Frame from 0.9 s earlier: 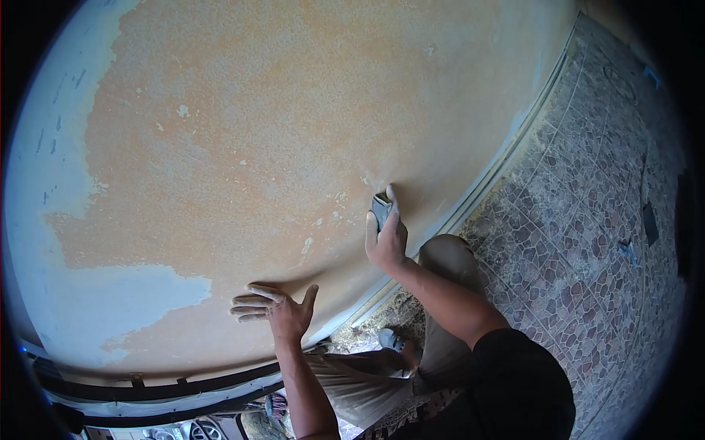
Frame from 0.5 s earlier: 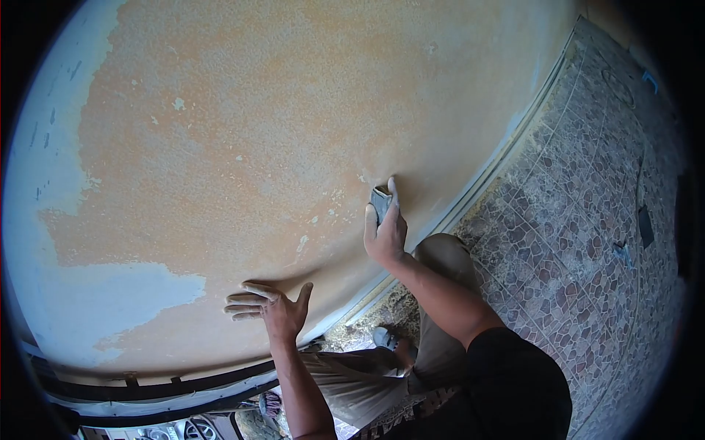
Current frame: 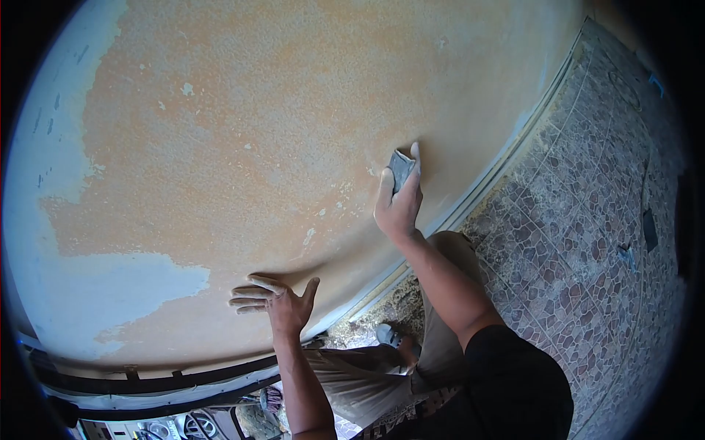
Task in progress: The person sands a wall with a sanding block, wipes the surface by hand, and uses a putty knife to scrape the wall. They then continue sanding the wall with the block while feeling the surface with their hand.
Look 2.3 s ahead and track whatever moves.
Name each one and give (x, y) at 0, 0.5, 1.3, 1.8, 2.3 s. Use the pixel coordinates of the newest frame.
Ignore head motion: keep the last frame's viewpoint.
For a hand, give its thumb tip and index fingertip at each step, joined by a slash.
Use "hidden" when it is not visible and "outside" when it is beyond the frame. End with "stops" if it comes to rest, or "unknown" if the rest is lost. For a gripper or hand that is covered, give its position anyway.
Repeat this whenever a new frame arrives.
gray sanding block: (401, 169) (391, 185) (387, 203) (401, 173) (413, 158)
right hand: (380, 180)/(411, 155) (377, 188)/(408, 164) (379, 201)/(405, 178) (383, 184)/(413, 158) (396, 166)/(427, 147)

